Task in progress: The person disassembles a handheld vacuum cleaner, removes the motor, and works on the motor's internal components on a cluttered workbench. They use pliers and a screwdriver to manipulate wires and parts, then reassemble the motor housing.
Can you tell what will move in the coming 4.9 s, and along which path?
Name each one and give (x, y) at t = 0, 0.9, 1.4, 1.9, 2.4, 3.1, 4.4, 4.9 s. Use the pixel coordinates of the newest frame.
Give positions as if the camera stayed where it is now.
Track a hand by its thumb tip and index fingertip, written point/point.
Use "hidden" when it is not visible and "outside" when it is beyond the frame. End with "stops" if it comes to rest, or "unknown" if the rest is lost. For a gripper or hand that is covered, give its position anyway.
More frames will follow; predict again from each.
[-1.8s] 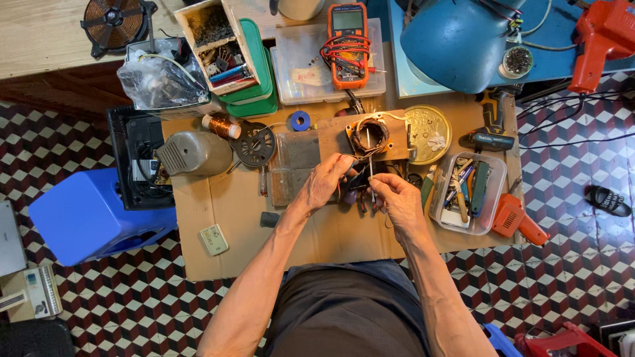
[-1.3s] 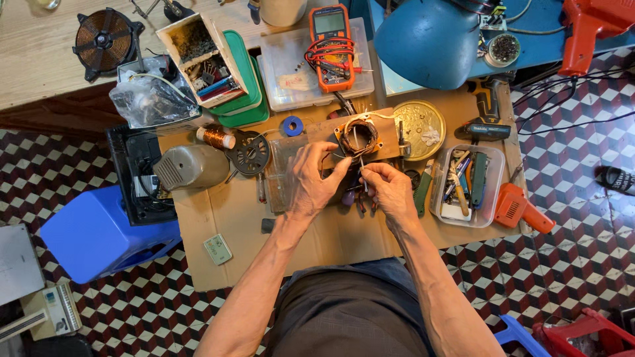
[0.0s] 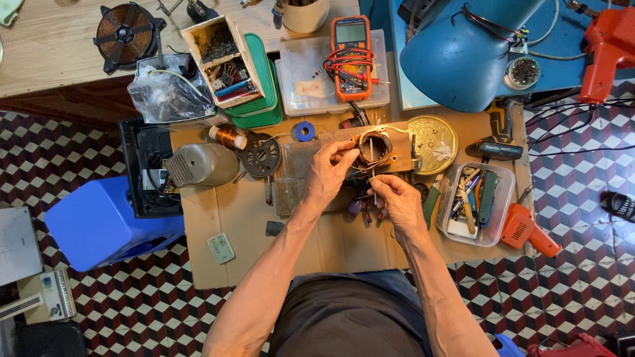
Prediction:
thin white sleeve tube: (373, 175) (375, 174) (377, 171) (377, 174) (379, 177) (325, 165) (358, 35) (358, 28)
left hand: (356, 151)/(353, 144) (371, 154)/(367, 151) (373, 163)/(374, 157) (374, 146)/(371, 141) (370, 147)/(371, 130) (323, 159)/(338, 166) (319, 4)/(291, 16) (304, 12)/(286, 13)
right hand: (375, 183)/(371, 181) (379, 180)/(378, 174) (389, 175)/(382, 168) (385, 181)/(380, 173) (388, 186)/(386, 178) (360, 199)/(359, 183) (349, 39)/(356, 31) (343, 23)/(348, 21)

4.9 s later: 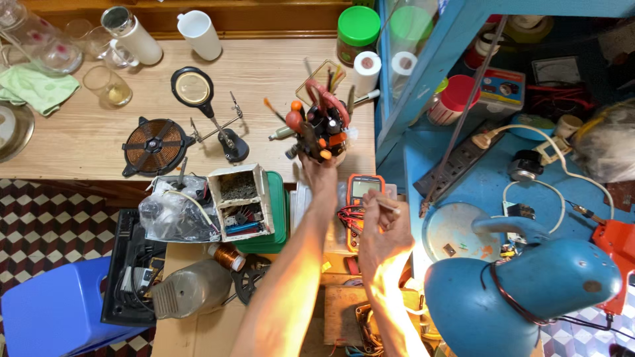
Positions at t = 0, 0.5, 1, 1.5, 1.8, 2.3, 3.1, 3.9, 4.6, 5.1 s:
thin white sleeve tube: (385, 206) (368, 171) (323, 164) (327, 165) (316, 173) (310, 171) hidden hidden (338, 162) (318, 174)
left hand: (330, 148)/(313, 141) (310, 180)/(303, 174) (315, 169)/(314, 165) (316, 168)/(319, 165) (321, 167)/(324, 167) (326, 171)/(321, 163) (325, 176)/(318, 165) (313, 177)/(313, 165) (328, 165)/(326, 155) (323, 164)/(324, 155)
right hand: (372, 200)/(376, 197) (356, 169)/(359, 167) (318, 163)/(322, 157) (318, 166)/(324, 161) (310, 172)/(313, 163) (309, 173)/(308, 163) (347, 159)/(348, 151) (320, 176)/(318, 166) (332, 165)/(335, 158) (317, 176)/(315, 167)

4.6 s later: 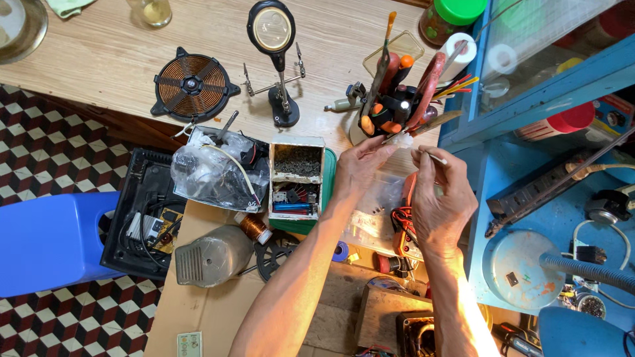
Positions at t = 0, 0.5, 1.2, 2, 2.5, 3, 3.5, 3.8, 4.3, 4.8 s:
thin white sleeve tube: (433, 157) (406, 165) (421, 157) (406, 142) (408, 142) (401, 143) (395, 144) (388, 149) (378, 155) hidden
translucent plastic tube: hidden hidden hidden hidden hidden hidden hidden hidden (395, 142) (408, 142)
left hand: (390, 151)/(384, 138) (387, 149)/(384, 138) (387, 153)/(386, 142) (388, 154)/(386, 142) (388, 155)/(387, 141) (388, 158)/(387, 145) (392, 158)/(389, 143) (390, 156)/(386, 142) (405, 144)/(381, 138) (407, 144)/(379, 139)
right hand: (425, 158)/(430, 151) (401, 166)/(406, 157) (414, 159)/(423, 154) (399, 146)/(407, 141) (400, 145)/(404, 140) (396, 147)/(399, 139) (395, 153)/(401, 143) (421, 146)/(424, 136) (410, 146)/(409, 145) (432, 149)/(427, 150)

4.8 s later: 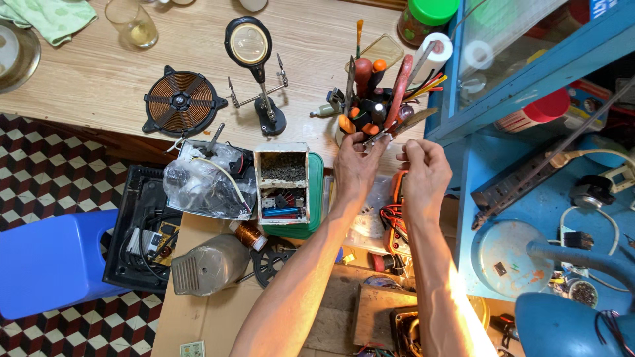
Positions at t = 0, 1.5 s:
translucent plastic tube: (389, 138) outside
left hand: (389, 140)/(363, 137) (376, 344)/(375, 337)
right hand: (411, 142)/(408, 144) outside

